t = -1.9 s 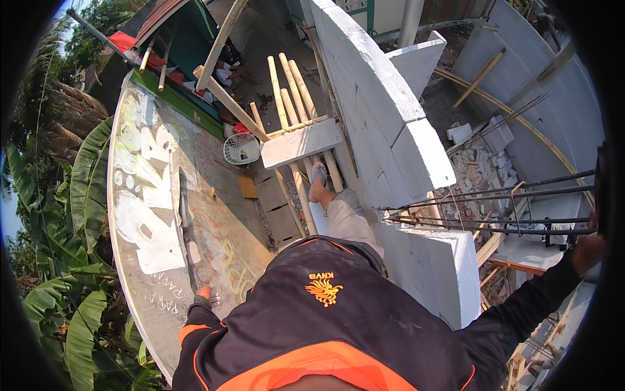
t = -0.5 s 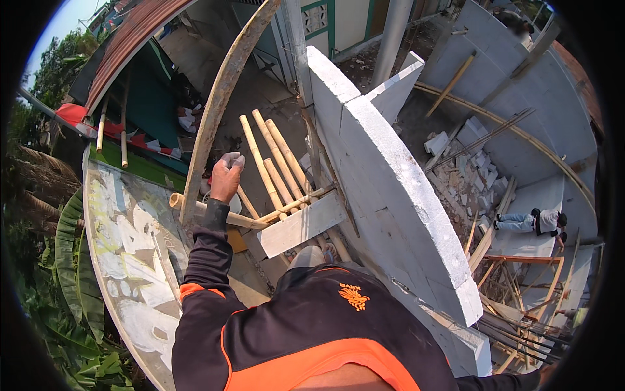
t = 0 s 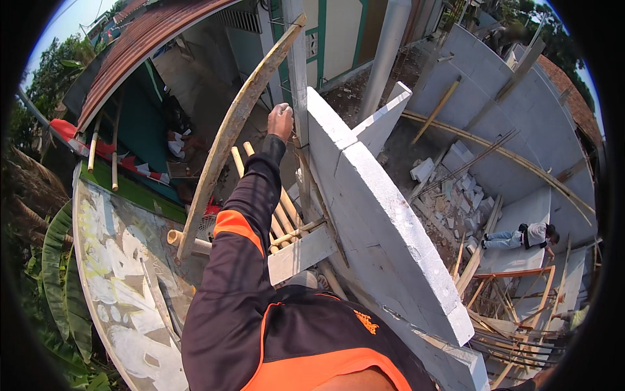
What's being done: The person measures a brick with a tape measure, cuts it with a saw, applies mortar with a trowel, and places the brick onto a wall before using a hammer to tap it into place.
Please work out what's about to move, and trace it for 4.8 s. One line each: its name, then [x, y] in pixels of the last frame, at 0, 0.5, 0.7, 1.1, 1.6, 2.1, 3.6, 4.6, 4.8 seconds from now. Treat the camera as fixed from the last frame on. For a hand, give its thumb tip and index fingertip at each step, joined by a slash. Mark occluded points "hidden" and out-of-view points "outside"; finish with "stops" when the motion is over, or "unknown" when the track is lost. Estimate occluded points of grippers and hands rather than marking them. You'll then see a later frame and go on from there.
left hand: [287, 108]/[287, 107] [286, 88]/[288, 91] [276, 84]/[276, 85] [276, 85]/[279, 86] [276, 85]/[279, 88] [285, 92]/[285, 95] [286, 92]/[289, 96] [291, 68]/[294, 68] [290, 72]/[294, 74]

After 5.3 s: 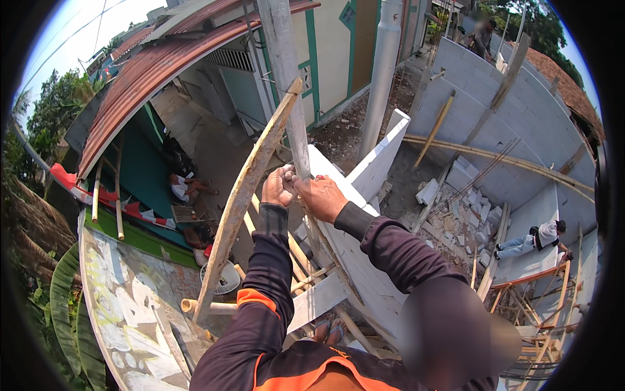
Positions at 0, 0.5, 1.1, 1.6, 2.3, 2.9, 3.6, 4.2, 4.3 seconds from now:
thin white string line: hidden hidden hidden [325, 179] [298, 186] [282, 164] [397, 222] [386, 217] [386, 215]
left hand: [284, 164]/[288, 165] [292, 135]/[292, 136] [291, 134]/[288, 137] [304, 172]/[312, 178] [279, 150]/[281, 150] [270, 126]/[273, 125] [253, 124]/[258, 122] [275, 178]/[278, 178] [276, 178]/[278, 179]
right hand: [306, 194]/[305, 187] [317, 156]/[304, 149] [307, 132]/[303, 136] [334, 162]/[333, 169] [319, 199]/[313, 192] [340, 230]/[336, 220] [356, 292]/[354, 284] [324, 221]/[321, 214] [319, 207]/[314, 201]

